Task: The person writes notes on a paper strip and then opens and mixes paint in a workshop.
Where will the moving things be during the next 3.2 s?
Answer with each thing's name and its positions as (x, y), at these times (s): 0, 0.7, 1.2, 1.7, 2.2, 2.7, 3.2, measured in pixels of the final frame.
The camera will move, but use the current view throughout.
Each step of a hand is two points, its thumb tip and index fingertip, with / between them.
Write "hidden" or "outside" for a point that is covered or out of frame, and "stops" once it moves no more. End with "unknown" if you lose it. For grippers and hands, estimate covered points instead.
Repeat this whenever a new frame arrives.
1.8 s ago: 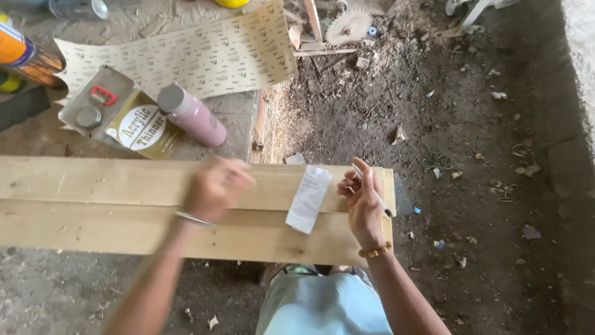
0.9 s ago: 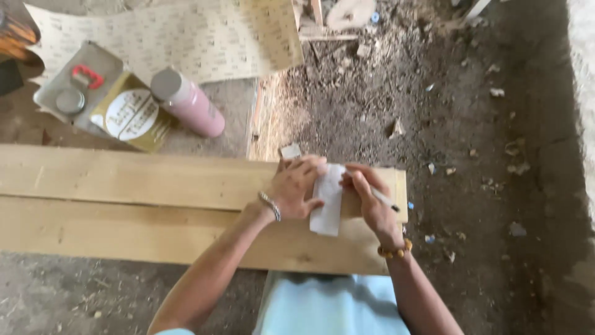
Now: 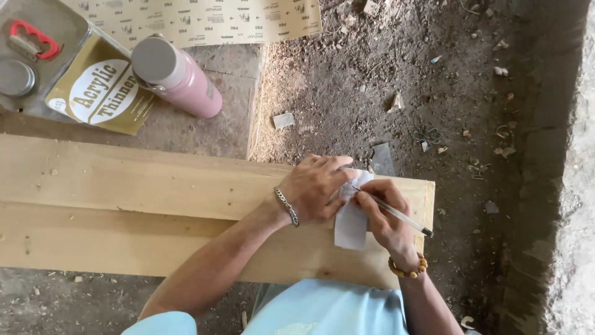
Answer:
left hand: (348, 200)/(355, 171) (340, 207)/(349, 170) stops
right hand: (362, 193)/(363, 189) (353, 198)/(355, 196) stops

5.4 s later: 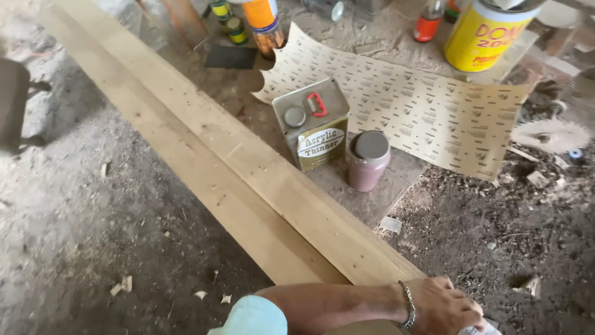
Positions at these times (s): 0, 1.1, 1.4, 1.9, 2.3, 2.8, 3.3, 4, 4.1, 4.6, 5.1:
white paper strip: (482, 329) (467, 329) stops
left hand: outside/(475, 321) (456, 326)/(479, 293) stops

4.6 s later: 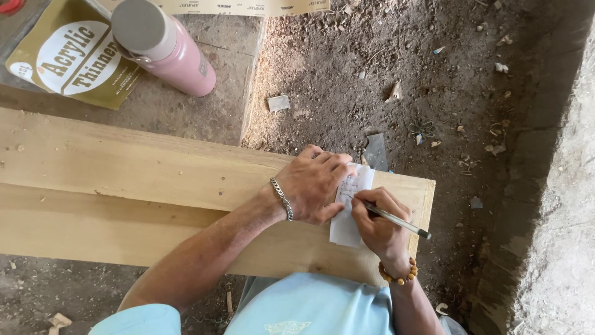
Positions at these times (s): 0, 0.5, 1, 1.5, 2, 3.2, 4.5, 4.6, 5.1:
clear ballpoint pen with black end: (392, 218) (394, 218) (395, 217) (395, 217) (394, 216) (428, 209) (425, 216) stops
right hand: (357, 198)/(359, 197) (359, 198)/(361, 197) (359, 196)/(361, 196) (360, 197)/(362, 196) (359, 196)/(361, 196) (396, 183)/(397, 180) (395, 189)/(397, 182) stops

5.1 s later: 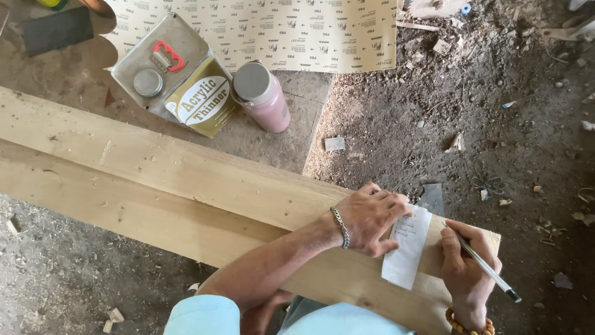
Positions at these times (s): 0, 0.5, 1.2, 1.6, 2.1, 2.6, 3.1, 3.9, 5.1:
clear ballpoint pen with black end: (482, 262) (473, 252) (474, 252) (468, 247) (487, 226) (487, 232) (479, 244) (439, 280) (455, 259)
left hand: (396, 246)/(405, 208) (390, 239)/(399, 204) (390, 239)/(402, 197) (394, 240)/(406, 187) (395, 198)/(395, 178) (405, 200)/(390, 198) (402, 205)/(389, 200) stops
right hand: (449, 230)/(451, 222) (444, 221)/(445, 215) (442, 220)/(444, 214) (446, 220)/(448, 211) (447, 227)/(439, 235) (460, 251)/(444, 262) (439, 234)/(435, 229) (405, 253)/(410, 243) (430, 236)/(431, 229)

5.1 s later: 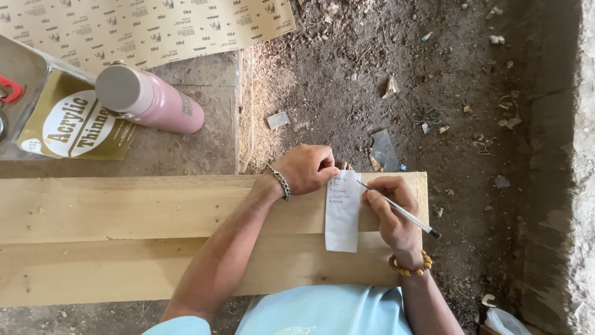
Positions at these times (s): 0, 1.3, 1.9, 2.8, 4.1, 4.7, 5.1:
clear ballpoint pen with black end: (400, 208) (395, 208) (393, 209) (373, 218) (373, 221) (382, 219) (380, 217)
left hand: (337, 170)/(327, 169) (337, 165)/(327, 166) (338, 165)/(328, 166) (335, 180)/(330, 164) (330, 217)/(332, 177) stops
right hand: (373, 194)/(372, 187) (372, 190)/(369, 177) (368, 191)/(366, 177) (341, 206)/(343, 203) (340, 207)/(340, 205) (346, 205)/(349, 203) (343, 205)/(345, 202)

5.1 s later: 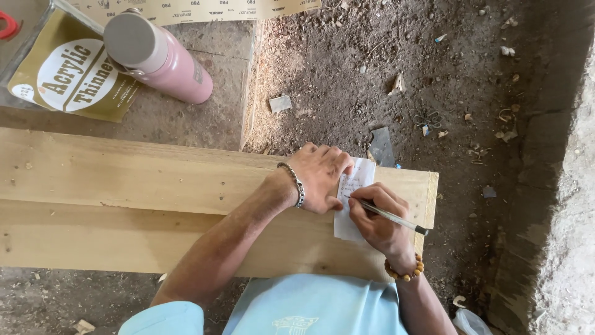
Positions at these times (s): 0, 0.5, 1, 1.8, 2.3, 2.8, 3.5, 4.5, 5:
clear ballpoint pen with black end: (390, 215) (391, 215) (390, 215) (394, 216) (394, 215) (398, 215) (396, 217) (439, 215) (429, 225)
left hand: (338, 209)/(343, 168) (338, 210)/(343, 169) (338, 209)/(344, 169) (340, 210)/(344, 169) (340, 210)/(343, 169) (340, 208)/(344, 167) (339, 209)/(344, 167) (337, 208)/(342, 167) (353, 152)/(337, 153)
right hand: (353, 199)/(356, 197) (355, 199)/(357, 196) (355, 198)/(358, 197) (360, 198)/(362, 197) (360, 199)/(361, 197) (363, 196)/(365, 196) (364, 197)/(365, 197) (405, 188)/(405, 190) (412, 186)/(411, 175)

